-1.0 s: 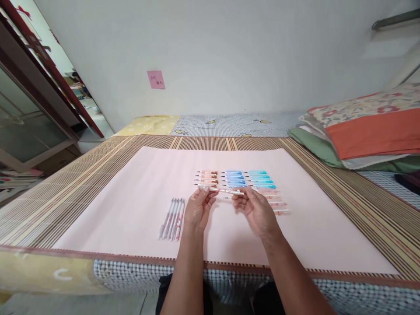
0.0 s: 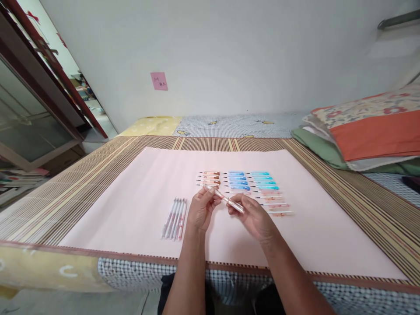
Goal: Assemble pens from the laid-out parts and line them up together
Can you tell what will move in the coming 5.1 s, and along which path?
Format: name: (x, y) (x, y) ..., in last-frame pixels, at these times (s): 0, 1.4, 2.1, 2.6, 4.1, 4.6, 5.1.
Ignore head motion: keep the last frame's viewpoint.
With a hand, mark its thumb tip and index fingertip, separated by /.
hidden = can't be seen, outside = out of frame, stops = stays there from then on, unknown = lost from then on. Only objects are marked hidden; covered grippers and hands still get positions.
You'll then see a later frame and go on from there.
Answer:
white pen with orange print: (224, 199) (187, 222) stops
left hand: (216, 188)/(217, 189) (152, 200)/(153, 199) (155, 199)/(156, 198) (163, 197)/(164, 196) (206, 187)/(208, 186) (209, 188)/(210, 187) (212, 188)/(213, 187)
right hand: (241, 196)/(230, 201) (190, 234)/(186, 218) (193, 235)/(184, 223) (192, 244)/(189, 241) (253, 198)/(247, 203) (249, 202)/(247, 208) (249, 198)/(244, 201)

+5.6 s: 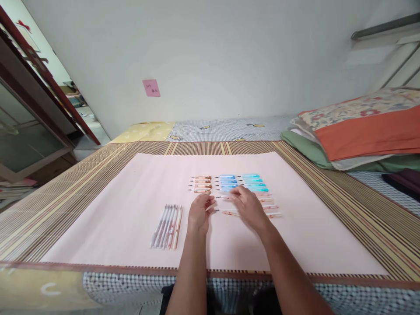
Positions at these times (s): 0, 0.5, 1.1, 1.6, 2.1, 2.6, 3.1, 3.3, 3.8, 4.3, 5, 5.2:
orange-print pen barrel: (232, 214) (232, 214) (232, 214) (232, 214) (232, 214) (232, 214) (232, 214) (232, 214) (232, 214) (231, 214) (239, 197) (241, 193)
white pen refill: (228, 211) (228, 211) (229, 211) (230, 196) (231, 189) (230, 189) (228, 190) (222, 191) (221, 192) (205, 188) (209, 188) (209, 189)
clear pen tip section: (224, 195) (217, 194) (207, 194) (207, 195) (207, 193) (208, 193) (209, 193) (209, 194) (210, 194) (198, 193) stops
left hand: (211, 191)/(210, 193) (215, 191)/(212, 195) (203, 190)/(203, 192) (202, 191)/(203, 194) (203, 191)/(203, 194) (207, 189)/(205, 194) (212, 192)/(209, 188) (211, 191)/(209, 189) (212, 190)/(211, 194) (197, 190)/(201, 192) stops
right hand: (233, 196)/(229, 195) (227, 197)/(224, 194) (244, 210)/(241, 213) (242, 194)/(243, 194) (244, 183)/(245, 187) (243, 184)/(244, 188) (243, 184)/(241, 185) (234, 188)/(231, 188) (236, 186)/(232, 191) (237, 217)/(237, 216) (232, 198)/(235, 199) (240, 191)/(240, 191)

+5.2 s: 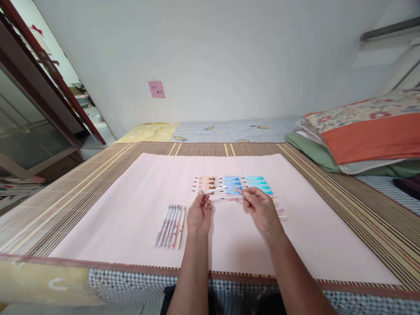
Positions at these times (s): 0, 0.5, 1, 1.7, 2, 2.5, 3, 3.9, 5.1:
orange-print pen barrel: (245, 194) (246, 193) (237, 197) stops
white pen refill: (213, 190) (218, 192) (221, 197) hidden hidden hidden hidden hidden hidden
left hand: (202, 191)/(204, 194) (209, 189)/(206, 195) (216, 190)/(212, 197) (216, 193)/(214, 189) (219, 197)/(214, 192) (220, 195)/(214, 195) (220, 193)/(215, 198) (220, 194)/(217, 192) (217, 192)/(215, 193)
right hand: (244, 193)/(244, 193) (243, 192)/(244, 192) (235, 197)/(237, 196) (236, 193)/(237, 197) (236, 194)/(238, 201) (236, 193)/(239, 200) (237, 192)/(240, 200) (237, 192)/(241, 204) (251, 190)/(236, 195)

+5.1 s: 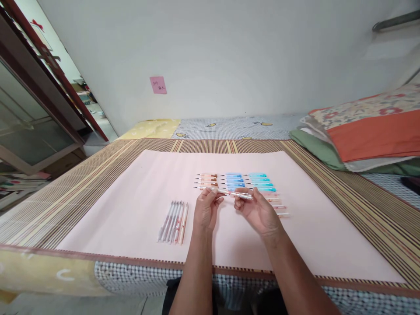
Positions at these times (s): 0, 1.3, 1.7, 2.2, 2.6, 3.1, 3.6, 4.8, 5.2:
orange-print pen barrel: (238, 195) (185, 230) stops
left hand: (219, 188)/(217, 190) (143, 204)/(143, 202) (147, 203)/(146, 202) (148, 203)/(149, 201) (149, 203)/(150, 201) (151, 202)/(153, 201) (161, 218)/(162, 223) (167, 211)/(165, 217) (166, 209)/(164, 214)
right hand: (254, 187)/(239, 191) (189, 228)/(189, 217) (185, 245)/(184, 223) (183, 250)/(184, 232) (184, 246)/(184, 234) (182, 248)/(182, 234) stops

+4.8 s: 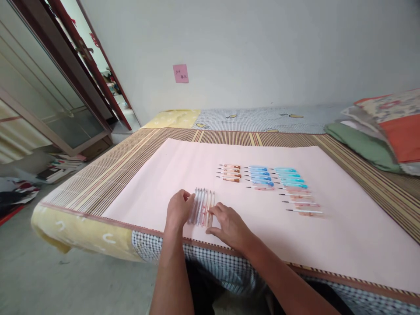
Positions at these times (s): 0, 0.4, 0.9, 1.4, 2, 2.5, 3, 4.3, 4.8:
pink-print pen barrel: (264, 188) (264, 188) (264, 188) (264, 188) (264, 188) (264, 190) (264, 195) (266, 199) (266, 199)
left hand: (192, 194)/(191, 200) (191, 193)/(189, 197) (191, 191)/(190, 196) (191, 191)/(190, 197) (215, 177)/(214, 181) (230, 177)/(229, 180) (231, 179)/(229, 181) (227, 178)/(228, 182) (227, 179)/(227, 182)
right hand: (208, 232)/(209, 217) (207, 231)/(208, 216) (209, 228)/(209, 217) (205, 230)/(208, 216) (268, 189)/(260, 184) (268, 189)/(261, 191) (270, 192)/(261, 192) (270, 194)/(268, 199) (269, 196)/(267, 199)

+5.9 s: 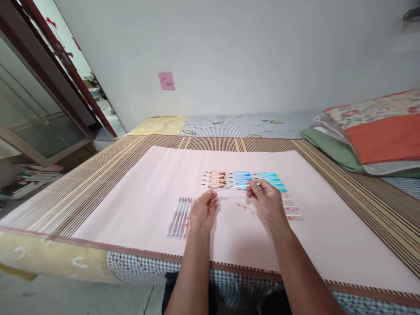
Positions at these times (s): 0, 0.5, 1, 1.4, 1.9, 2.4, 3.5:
white pen refill: (240, 186) (238, 187) (240, 185) (241, 186) (241, 186) (239, 187) (226, 191)
left hand: (210, 190)/(213, 191) (211, 190)/(212, 191) (211, 187)/(211, 191) (211, 187)/(212, 191) (212, 188)/(213, 192) (212, 187)/(212, 192) (222, 190)/(219, 188)
right hand: (251, 181)/(249, 184) (248, 183)/(246, 185) (251, 182)/(248, 184) (251, 182)/(248, 184) (252, 181)/(249, 183) (249, 181)/(247, 184) (239, 185)/(231, 187)

